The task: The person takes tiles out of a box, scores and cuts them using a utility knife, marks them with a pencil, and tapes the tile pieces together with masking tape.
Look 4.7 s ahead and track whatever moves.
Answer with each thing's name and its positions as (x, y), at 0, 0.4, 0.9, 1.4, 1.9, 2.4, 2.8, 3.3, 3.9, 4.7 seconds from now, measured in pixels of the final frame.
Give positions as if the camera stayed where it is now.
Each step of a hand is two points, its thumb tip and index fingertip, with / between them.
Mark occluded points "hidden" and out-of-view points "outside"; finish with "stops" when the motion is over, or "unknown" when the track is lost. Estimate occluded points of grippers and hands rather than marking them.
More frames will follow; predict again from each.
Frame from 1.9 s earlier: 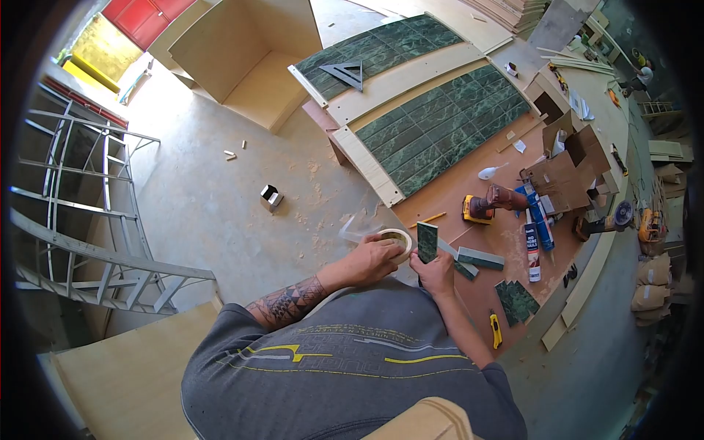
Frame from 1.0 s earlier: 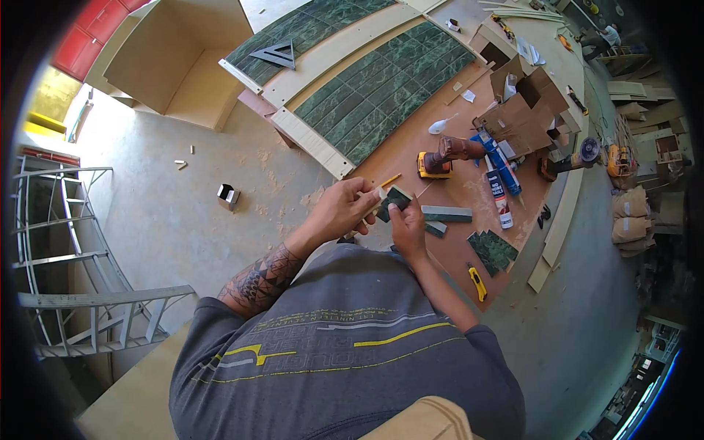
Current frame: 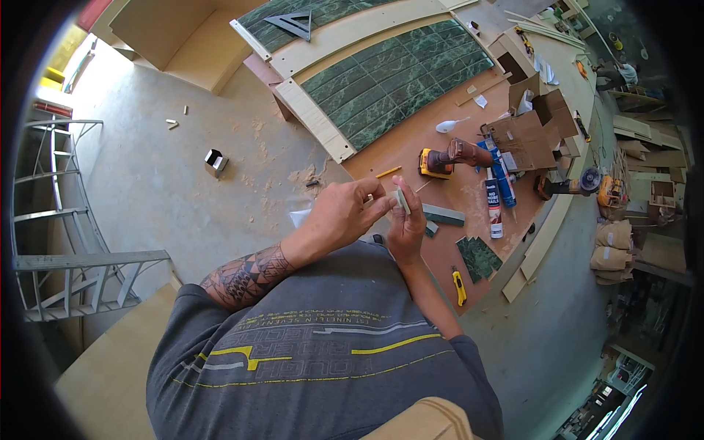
green marble tile strip: (403, 201) (401, 201) (401, 200) (397, 199) (388, 202) (403, 196) (402, 203) (393, 214) (392, 218) (389, 222)
left hand: (390, 200)/(376, 201) (390, 202)/(380, 204) (390, 199)/(380, 202) (386, 191)/(376, 203) (384, 185)/(376, 203) (388, 202)/(381, 187) (374, 205)/(364, 204) (340, 217)/(323, 223) (340, 221)/(324, 229) (336, 227)/(323, 233)
right hand: (397, 203)/(401, 181) (395, 204)/(399, 182) (395, 203)/(398, 180) (397, 201)/(401, 179) (386, 206)/(390, 183) (398, 198)/(411, 182) (413, 198)/(424, 189) (424, 207)/(429, 199) (427, 213)/(430, 202) (425, 216)/(428, 203)

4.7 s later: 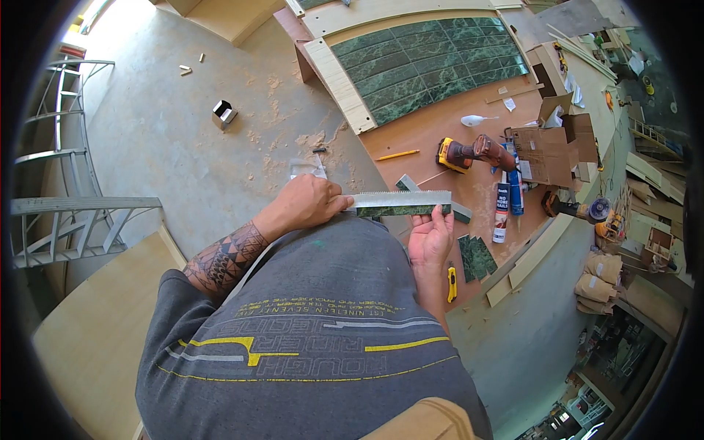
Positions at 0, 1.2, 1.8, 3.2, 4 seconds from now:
masking tape roll: hidden hidden (389, 210) (421, 158) (420, 160)
green marble tile strip: (403, 206) (411, 215) (415, 213) (462, 249) (426, 225)
left hand: (347, 201)/(331, 205) (364, 222)/(377, 211) (383, 228)/(410, 204) (423, 178)/(432, 172) (410, 207)/(400, 206)
right hand: (439, 207)/(444, 195) (448, 198)/(435, 192) (455, 194)/(435, 191) (493, 273)/(488, 260) (464, 230)/(459, 231)

